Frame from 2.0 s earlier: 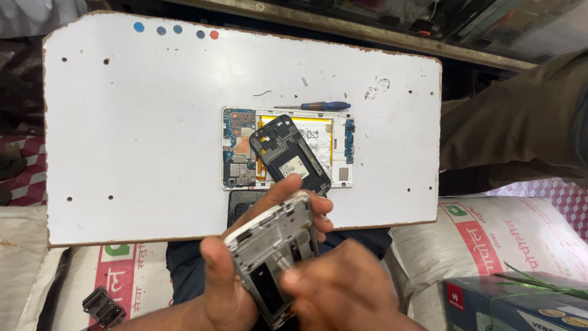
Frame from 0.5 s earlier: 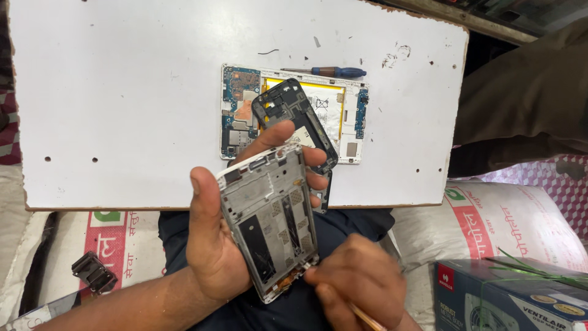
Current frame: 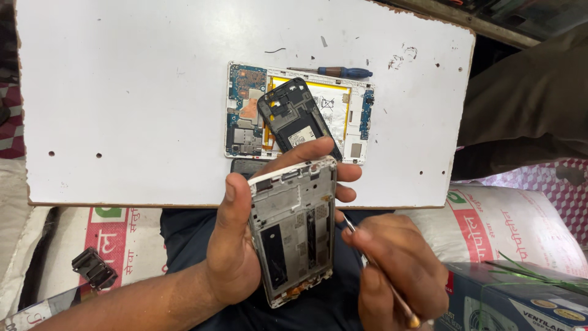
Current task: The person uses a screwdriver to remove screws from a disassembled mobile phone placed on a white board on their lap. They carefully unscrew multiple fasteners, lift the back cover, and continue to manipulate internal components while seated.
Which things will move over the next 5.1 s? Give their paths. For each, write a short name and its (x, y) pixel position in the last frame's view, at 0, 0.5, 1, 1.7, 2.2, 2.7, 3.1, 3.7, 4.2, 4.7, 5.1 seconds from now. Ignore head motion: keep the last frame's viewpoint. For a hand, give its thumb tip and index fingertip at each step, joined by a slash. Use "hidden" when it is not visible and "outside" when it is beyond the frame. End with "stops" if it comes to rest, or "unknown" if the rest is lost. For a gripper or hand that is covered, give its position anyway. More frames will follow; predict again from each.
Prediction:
white-edged metal phone frame: (292, 232) (301, 240) (303, 271) (313, 272) (300, 250) (298, 232) (301, 240) (308, 237) (295, 235) (303, 246) (308, 247)
copper-coloured screwdriver: (379, 271) (379, 269) (343, 258) (340, 273) (324, 250) (332, 258) (336, 255) (342, 255) (387, 257) (419, 238) (415, 206)
left hand: (230, 170)/(330, 146) (229, 200)/(340, 169) (328, 294)/(333, 225) (333, 300)/(339, 229) (293, 308)/(319, 190) (283, 282)/(304, 170) (270, 290)/(302, 178) (300, 298)/(312, 185) (241, 173)/(327, 154) (267, 188)/(352, 181) (284, 191)/(356, 188)
right hand: (368, 267)/(365, 238) (362, 253)/(366, 230) (339, 273)/(348, 266) (314, 296)/(328, 290) (293, 266)/(308, 267) (302, 242)/(302, 234) (316, 265)/(314, 265) (307, 236)/(301, 232) (397, 260)/(399, 228) (403, 249)/(390, 219) (399, 217)/(374, 207)

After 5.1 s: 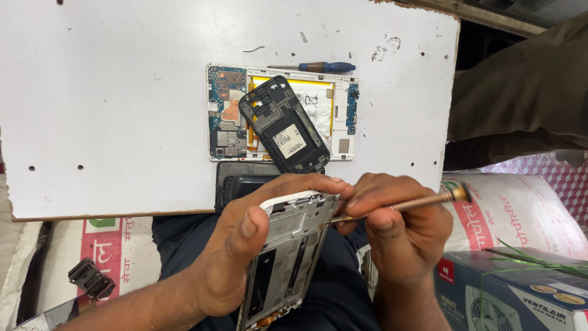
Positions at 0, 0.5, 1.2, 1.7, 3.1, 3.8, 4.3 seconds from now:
white-edged metal phone frame: (287, 257) (288, 258) (283, 255) (282, 253) (285, 253) (227, 210) (224, 209)
copper-coloured screwdriver: (401, 206) (388, 188) (393, 206) (362, 199) (404, 182) (319, 309) (306, 309)
left hand: (252, 203)/(339, 190) (253, 200)/(338, 196) (244, 193)/(332, 185) (246, 187)/(326, 186) (260, 190)/(324, 173) (154, 212)/(223, 107) (144, 194)/(222, 107)
right hand: (383, 218)/(360, 208) (382, 196)/(355, 197) (385, 218)/(360, 203) (347, 211)/(329, 218) (377, 207)/(397, 215) (307, 314)/(303, 297) (291, 302)/(289, 305)

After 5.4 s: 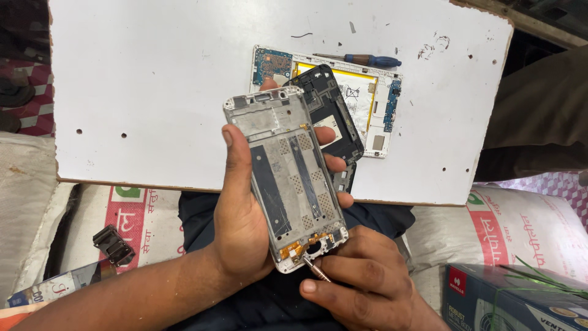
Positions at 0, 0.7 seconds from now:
white-edged metal phone frame: (288, 178) (301, 191)
copper-coloured screwdriver: (322, 274) (353, 261)
left hand: (218, 130)/(317, 123) (259, 147)/(330, 129)
right hand: (309, 276)/(307, 283) (320, 258)/(326, 259)

